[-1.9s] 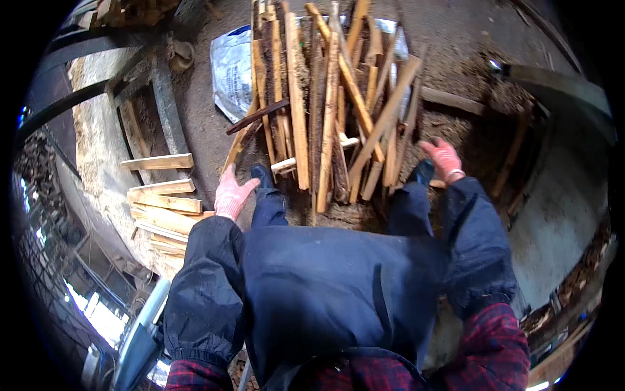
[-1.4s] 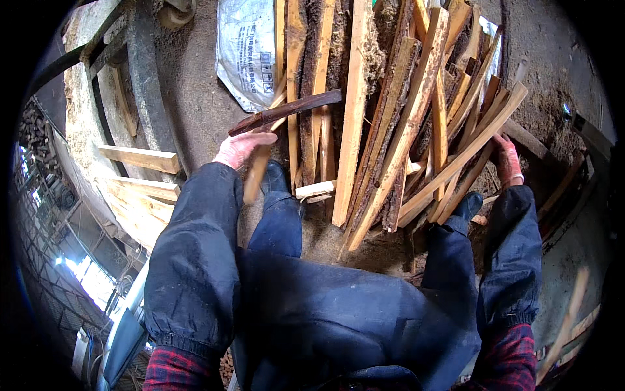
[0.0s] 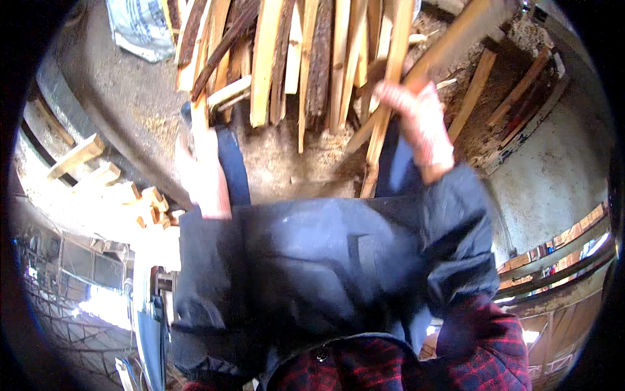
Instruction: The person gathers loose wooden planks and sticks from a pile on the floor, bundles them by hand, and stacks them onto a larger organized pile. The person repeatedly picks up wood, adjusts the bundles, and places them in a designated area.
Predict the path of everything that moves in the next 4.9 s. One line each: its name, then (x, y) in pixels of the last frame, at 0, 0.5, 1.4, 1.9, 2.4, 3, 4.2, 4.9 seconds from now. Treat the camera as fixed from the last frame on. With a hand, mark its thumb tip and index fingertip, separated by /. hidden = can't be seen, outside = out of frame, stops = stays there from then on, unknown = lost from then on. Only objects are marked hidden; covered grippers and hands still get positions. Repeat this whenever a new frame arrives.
white and green woven sack: (142, 27) (142, 27) (142, 27) (142, 27) outside outside (53, 154) hidden
bundle of wooden sticks: (293, 59) (293, 59) outside outside outside outside hidden hidden
left hand: (212, 136)/(183, 138) (313, 120)/(293, 110) (353, 85)/(312, 77) (212, 37)/(186, 33) (138, 26)/(126, 35) (147, 15)/(137, 9) (113, 269)/(124, 240) unknown
right hand: (377, 84)/(382, 67) (369, 53)/(380, 41) (367, 51)/(369, 53) (417, 10)/(414, 10) outside/(404, 2) outside/(403, 0) unknown

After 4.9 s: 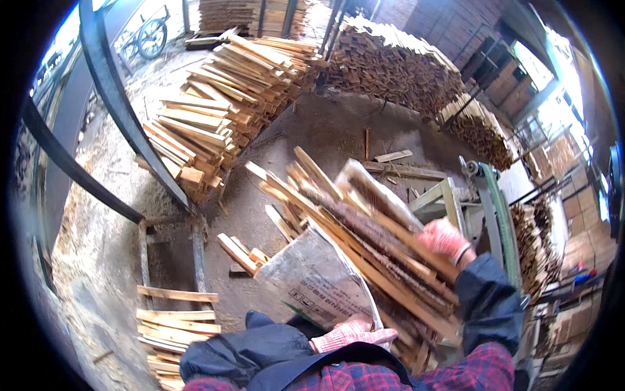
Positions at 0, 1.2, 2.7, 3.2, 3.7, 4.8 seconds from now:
white and green woven sack: (317, 279) (374, 124) (431, 93) (461, 101) (481, 120) (514, 151)
bundle of wooden sticks: (366, 249) (403, 164) (442, 112) (468, 119) (487, 138) (519, 164)
left hand: (393, 334)/(377, 331) (388, 153)/(383, 170) (432, 85)/(435, 93) (461, 93)/(465, 101) (489, 115)/(488, 121) (521, 146)/(522, 153)
right hand: (414, 240)/(423, 241) (439, 208)/(443, 223) (453, 137)/(452, 144) (476, 142)/(475, 147) (493, 161)/(492, 166) (524, 179)/(523, 183)

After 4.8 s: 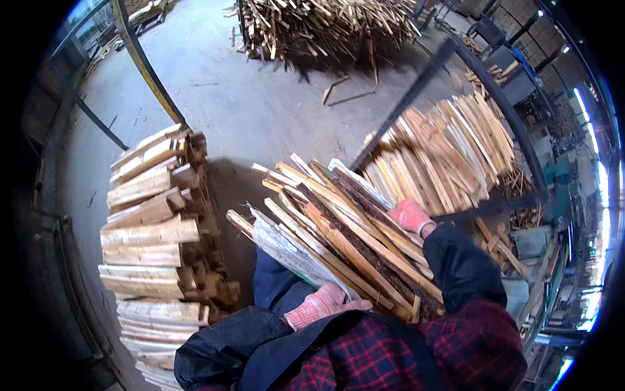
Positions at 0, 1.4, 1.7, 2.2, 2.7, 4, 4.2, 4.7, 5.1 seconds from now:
white and green woven sack: (293, 254) (316, 73) (331, 61) outside outside outside outside outside (376, 35)
bundle of wooden sticks: (347, 235) (332, 87) (355, 65) outside (295, 2) outside stops
left hand: (357, 308)/(361, 277) (305, 57)/(310, 65) (335, 31)/(328, 44) outside outside/(303, 3) outside unknown
right hand: (389, 211)/(398, 214) (350, 117)/(350, 126) (371, 92)/(376, 99) outside (301, 1)/(304, 4) (345, 46)/(343, 54) (330, 67)/(329, 70) (316, 68)/(313, 78) (278, 70)/(273, 78)

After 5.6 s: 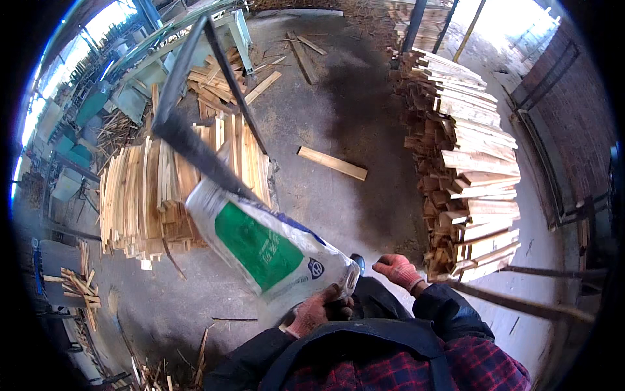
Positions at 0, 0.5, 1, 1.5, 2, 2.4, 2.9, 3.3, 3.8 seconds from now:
white and green woven sack: (269, 249) (285, 167) (313, 74) (309, 26) (310, 7) outside outside outside outside
left hand: (333, 284)/(343, 289) (339, 142)/(347, 150) (319, 77)/(329, 78) (315, 24)/(322, 28) (319, 6)/(323, 5) outside outside outside outside
right hand: (375, 267)/(378, 266) (365, 160)/(367, 164) (415, 148)/(409, 144) (357, 41)/(362, 47) (379, 48)/(375, 51) outside outside outside outside

